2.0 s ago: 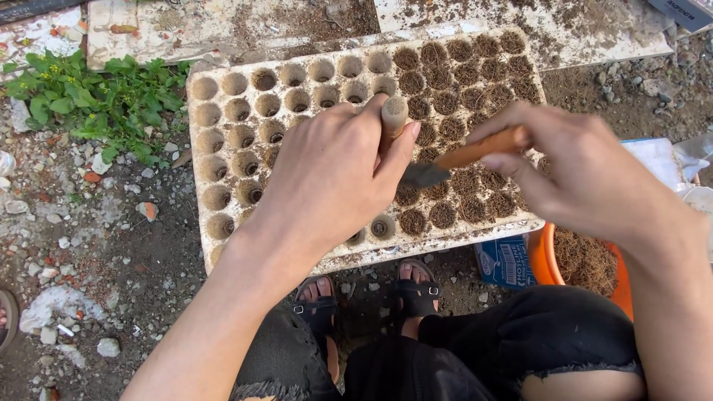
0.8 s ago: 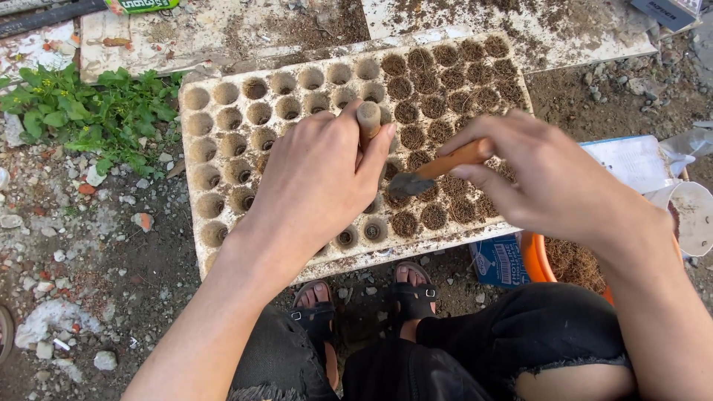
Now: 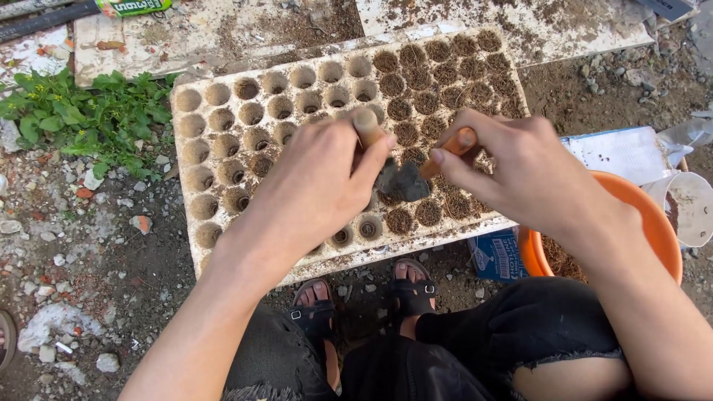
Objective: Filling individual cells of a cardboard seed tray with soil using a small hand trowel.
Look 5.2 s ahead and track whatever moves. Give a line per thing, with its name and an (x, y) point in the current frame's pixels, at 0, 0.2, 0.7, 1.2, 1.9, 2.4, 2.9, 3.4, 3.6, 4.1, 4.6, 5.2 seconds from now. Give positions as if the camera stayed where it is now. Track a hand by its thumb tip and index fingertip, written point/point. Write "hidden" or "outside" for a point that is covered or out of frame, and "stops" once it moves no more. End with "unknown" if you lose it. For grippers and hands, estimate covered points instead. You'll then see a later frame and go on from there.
small trowel with pale wooden handle: (375, 143) (372, 146) (358, 128) (355, 133) (366, 143) (353, 129) (347, 125) (349, 126) (356, 125) (366, 138) (372, 135) (385, 151)
small trowel with orange wooden handle: (435, 163) (430, 162) (430, 161) (423, 166) (430, 164) (433, 159) (425, 178) (422, 167) (424, 162) (436, 162) (441, 159) (451, 154)
left hand: (382, 144)/(372, 170) (378, 147)/(369, 167) (366, 122)/(359, 147) (366, 128)/(351, 167) (377, 143)/(365, 170) (363, 117)/(355, 141) (360, 120)/(351, 143) (363, 120)/(356, 151) (368, 126)/(356, 167) (376, 140)/(368, 166) (383, 134)/(373, 166) (393, 159)/(386, 177)
right hand: (443, 157)/(454, 152) (439, 156)/(446, 152) (446, 161)/(449, 148) (441, 169)/(441, 153) (448, 167)/(450, 151) (449, 155)/(454, 143) (439, 187)/(433, 167) (438, 166)/(443, 158) (437, 162)/(443, 146) (449, 154)/(451, 147) (444, 152)/(458, 149) (457, 144)/(470, 147)

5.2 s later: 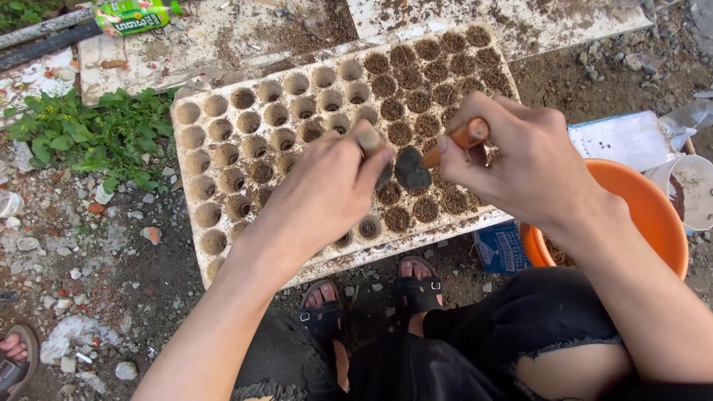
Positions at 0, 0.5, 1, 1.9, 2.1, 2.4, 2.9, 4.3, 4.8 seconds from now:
small trowel with pale wooden handle: (374, 153) (376, 156) (355, 125) (354, 124) (354, 124) (353, 127) (357, 126) (348, 121) (353, 131)
small trowel with orange wooden handle: (439, 151) (417, 184) (422, 176) (423, 167) (421, 167) (421, 169) (412, 175) (419, 168) (430, 168)
left hand: (383, 160)/(378, 177) (381, 162)/(381, 182) (361, 125)/(367, 137) (364, 120)/(368, 138) (366, 120)/(367, 139) (366, 124)/(367, 143) (370, 123)/(370, 140) (364, 117)/(361, 139) (367, 127)/(357, 159)
right hand: (444, 141)/(457, 143) (423, 187)/(426, 172) (433, 174)/(435, 162) (432, 164)/(435, 156) (433, 162)/(435, 154) (432, 162)/(431, 158) (419, 172)/(428, 165) (433, 161)/(431, 155) (445, 167)/(436, 161)

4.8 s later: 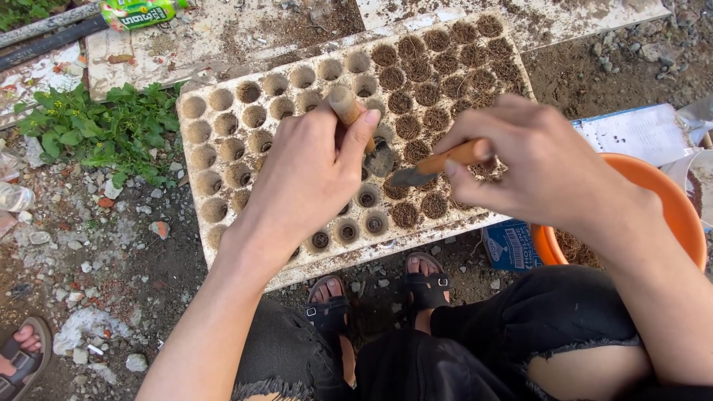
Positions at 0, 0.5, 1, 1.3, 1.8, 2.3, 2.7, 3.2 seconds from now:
small trowel with pale wooden handle: (358, 125) (365, 128) (374, 144) (361, 129) (354, 115) (354, 116) (357, 117) (359, 119)
small trowel with orange wooden handle: (437, 163) (433, 171) (451, 154) (446, 156) (431, 150) (430, 162) (433, 163) (425, 167)
left hand: (371, 121)/(362, 153) (376, 127)/(373, 156) (381, 150)/(380, 169) (368, 125)/(370, 158) (364, 109)/(366, 134) (366, 109)/(365, 136) (370, 113)/(367, 141) (373, 115)/(370, 145)
right hand: (452, 161)/(443, 156) (450, 180)/(435, 161) (468, 155)/(457, 144) (461, 154)/(449, 153) (450, 153)/(442, 134) (443, 167)/(438, 147) (447, 159)/(436, 151) (440, 167)/(431, 158)

